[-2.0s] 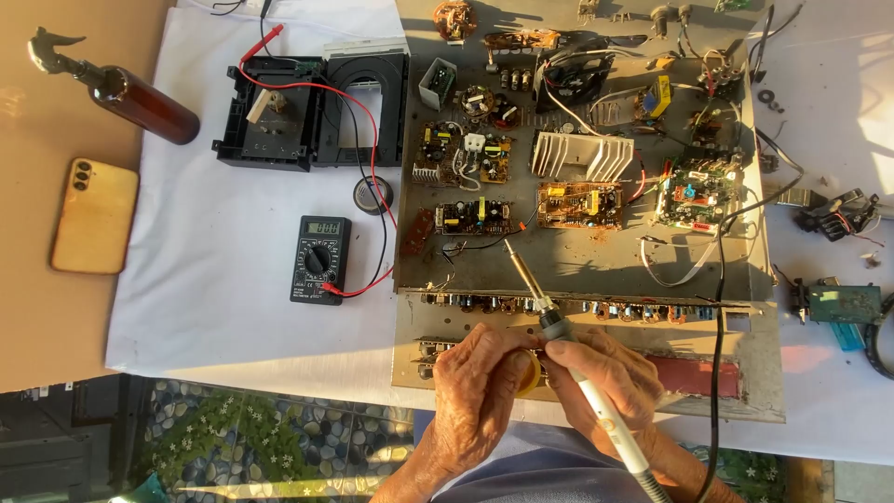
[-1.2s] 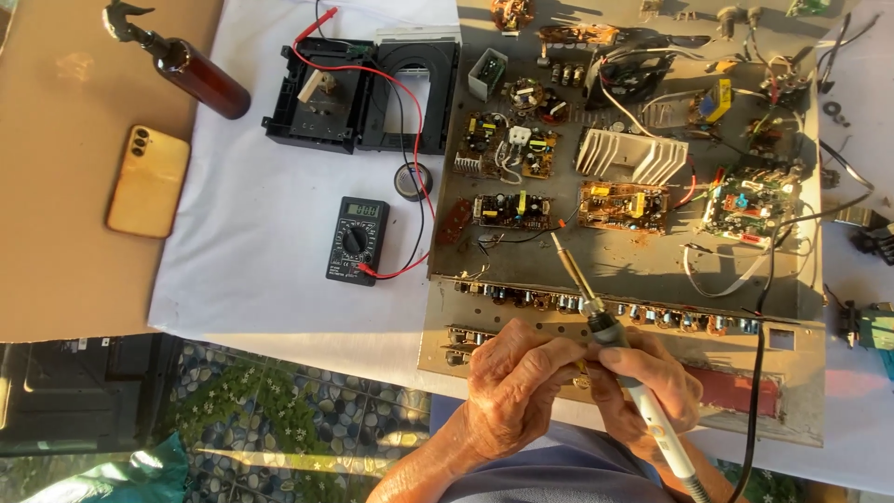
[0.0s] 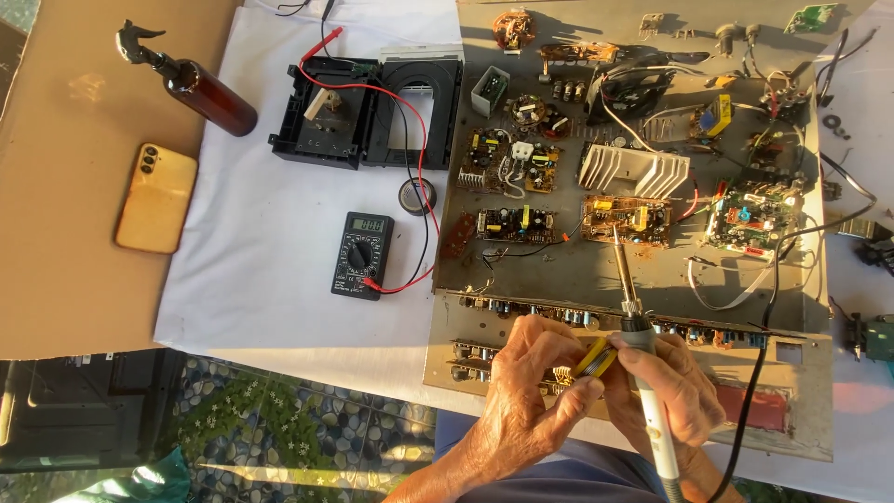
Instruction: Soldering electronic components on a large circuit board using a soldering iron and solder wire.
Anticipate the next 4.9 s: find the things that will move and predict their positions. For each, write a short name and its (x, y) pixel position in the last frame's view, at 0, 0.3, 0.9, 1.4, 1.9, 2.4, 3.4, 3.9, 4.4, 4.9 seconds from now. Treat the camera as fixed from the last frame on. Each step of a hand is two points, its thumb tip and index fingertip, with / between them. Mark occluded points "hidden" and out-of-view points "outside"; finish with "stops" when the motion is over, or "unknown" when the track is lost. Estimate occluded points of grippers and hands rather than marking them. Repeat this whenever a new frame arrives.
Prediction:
white and grey soldering iron: (648, 388) (625, 393) (632, 380) (621, 381) (615, 382) (660, 387) (632, 374) (585, 415) (598, 417) (594, 417)
yellow solder wire spool: (596, 359) (580, 362) (570, 358) (554, 360) (559, 365) (540, 364) (539, 371) (543, 378) (552, 380) (550, 387)
left hand: (593, 379)/(584, 363) (598, 377)/(593, 373) (578, 374)/(579, 371) (564, 374)/(568, 371) (559, 376)/(556, 385) (541, 373)/(538, 381) (539, 382)/(537, 383) (550, 385)/(547, 397) (551, 387)/(553, 400) (550, 394)/(546, 371)
right hand: (600, 358)/(628, 353) (587, 371)/(603, 364) (583, 369)/(609, 347) (572, 369)/(595, 350) (576, 362)/(583, 349) (618, 369)/(639, 366) (586, 363)/(601, 353) (566, 412)/(566, 406) (577, 412)/(578, 374) (569, 404)/(573, 400)

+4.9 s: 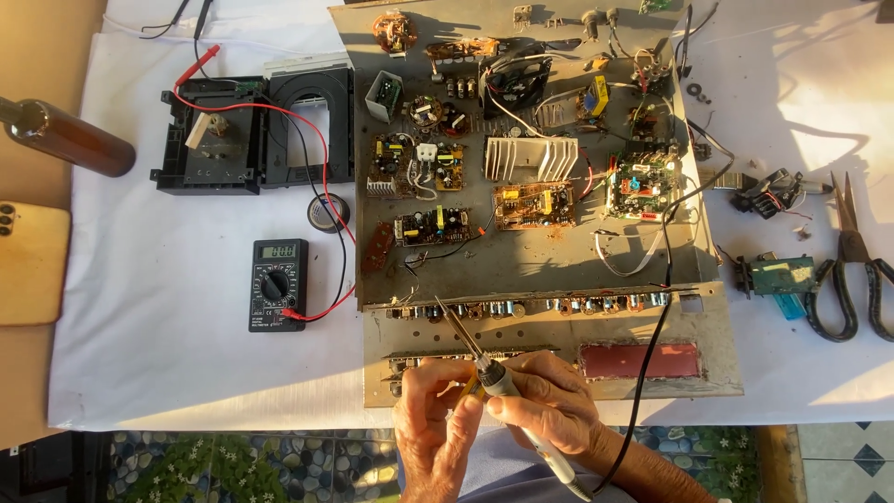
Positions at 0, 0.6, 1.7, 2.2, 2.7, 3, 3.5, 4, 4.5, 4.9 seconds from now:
white and grey soldering iron: (518, 411) (530, 403) (569, 361) (587, 363) (590, 368) (588, 379) (583, 386) (595, 368) (563, 378) (569, 371)
yellow solder wire spool: (472, 390) (488, 403) (539, 414) (541, 403) (548, 417) (553, 427) (553, 457) (464, 383) (447, 362) (451, 354)
left hand: (471, 398)/(468, 374) (505, 420)/(488, 383) (547, 437)/(557, 422) (545, 432)/(561, 414) (545, 436)/(573, 430) (561, 456)/(582, 439) (555, 491)/(562, 442) (484, 405)/(464, 368) (458, 384)/(458, 339) (456, 376)/(463, 332)
right hand: (494, 402)/(495, 398) (502, 387)/(537, 390) (536, 368)/(540, 337) (551, 368)/(560, 341) (553, 373)/(561, 350) (557, 392)/(563, 368) (554, 397)/(563, 374) (551, 352)/(560, 337) (528, 376)/(533, 346) (536, 365)/(543, 340)

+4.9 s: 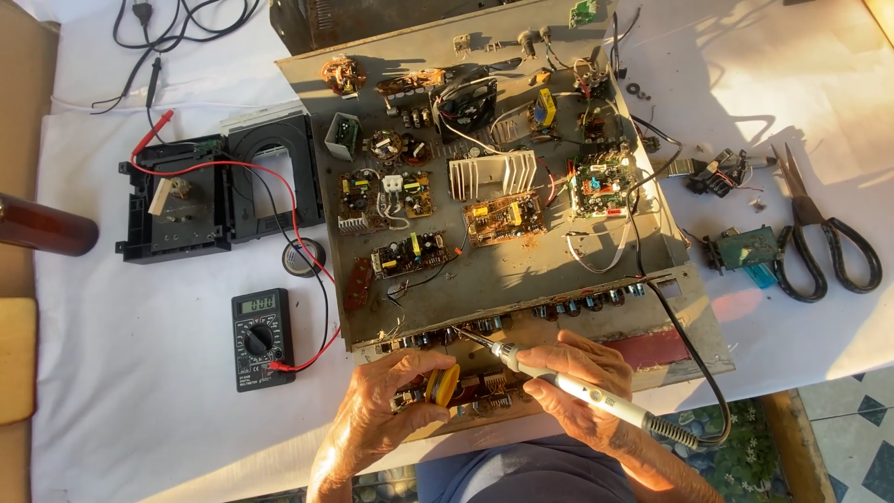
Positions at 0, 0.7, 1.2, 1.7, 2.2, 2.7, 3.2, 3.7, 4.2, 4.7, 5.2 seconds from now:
white and grey soldering iron: (562, 381) (557, 381) (554, 383) (550, 400) (549, 408) (544, 406) (549, 400) (556, 394) stops
yellow solder wire spool: (443, 384) (442, 370) (439, 368) (438, 366) (435, 365) (435, 363) (435, 365) (433, 364) (433, 375) (432, 378) (435, 369)
left hand: (451, 407)/(452, 360) (445, 387)/(447, 342) (439, 387)/(440, 343) (439, 383)/(436, 340) (438, 380)/(435, 338) (439, 380)/(434, 338) (439, 382)/(432, 339) (438, 381)/(430, 338) (436, 387)/(434, 347) (435, 389)/(436, 347) (439, 382)/(439, 343)
right hand: (528, 381)/(531, 354) (517, 378)/(522, 354) (517, 380)/(521, 353) (507, 392)/(512, 365) (511, 399)/(513, 377) (502, 394)/(509, 369) (509, 389)/(511, 366) (511, 384)/(520, 361) (510, 383)/(520, 359) (525, 384)/(540, 361) (516, 387)/(526, 363)

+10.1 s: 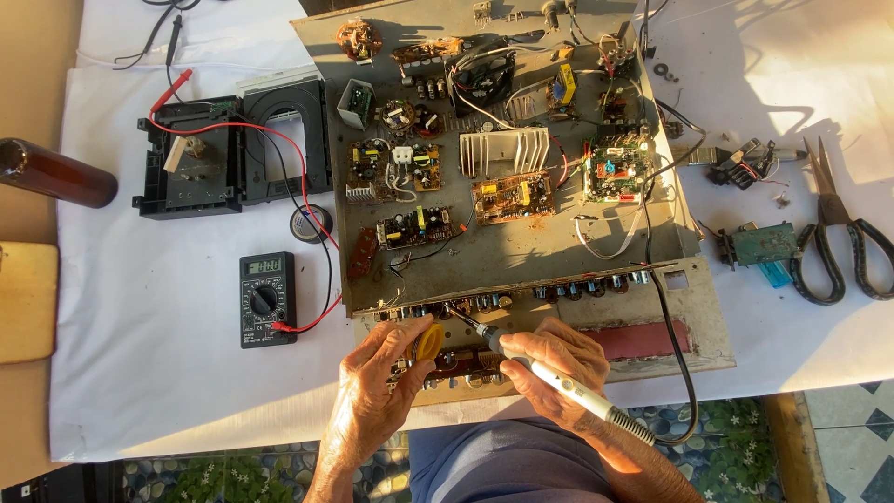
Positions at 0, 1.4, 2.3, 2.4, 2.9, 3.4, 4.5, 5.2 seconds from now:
white and grey soldering iron: (542, 370) (541, 374) (534, 376) (534, 376) (538, 379) (534, 378) (607, 350) (594, 187)
yellow solder wire spool: (429, 342) (429, 344) (425, 342) (425, 342) (421, 345) (422, 346) (444, 282) (467, 200)
left hand: (431, 358)/(428, 317) (431, 359)/(430, 317) (428, 356)/(425, 314) (429, 356)/(425, 314) (424, 359)/(425, 317) (425, 358)/(425, 319) (438, 292)/(454, 250) (461, 193)/(485, 182)
right hand: (501, 362)/(510, 338) (499, 365)/(508, 343) (493, 356)/(503, 341) (490, 360)/(502, 340) (495, 363)/(504, 344) (491, 363)/(499, 344) (565, 345)/(570, 326) (559, 197)/(555, 182)

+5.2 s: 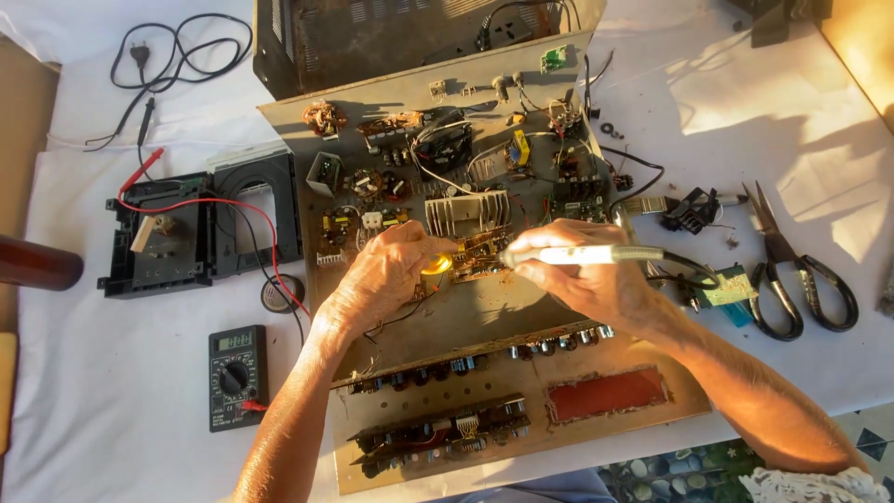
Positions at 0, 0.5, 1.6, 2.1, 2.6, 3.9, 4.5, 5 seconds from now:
white and grey soldering iron: (550, 256) (516, 245) (508, 250) (508, 251) (509, 250) (509, 259) stops
right hand: (519, 267)/(514, 252) (483, 255)/(484, 240) (475, 258)/(480, 243) (476, 256)/(480, 243) (478, 255)/(483, 241) (482, 266)/(486, 252) stops

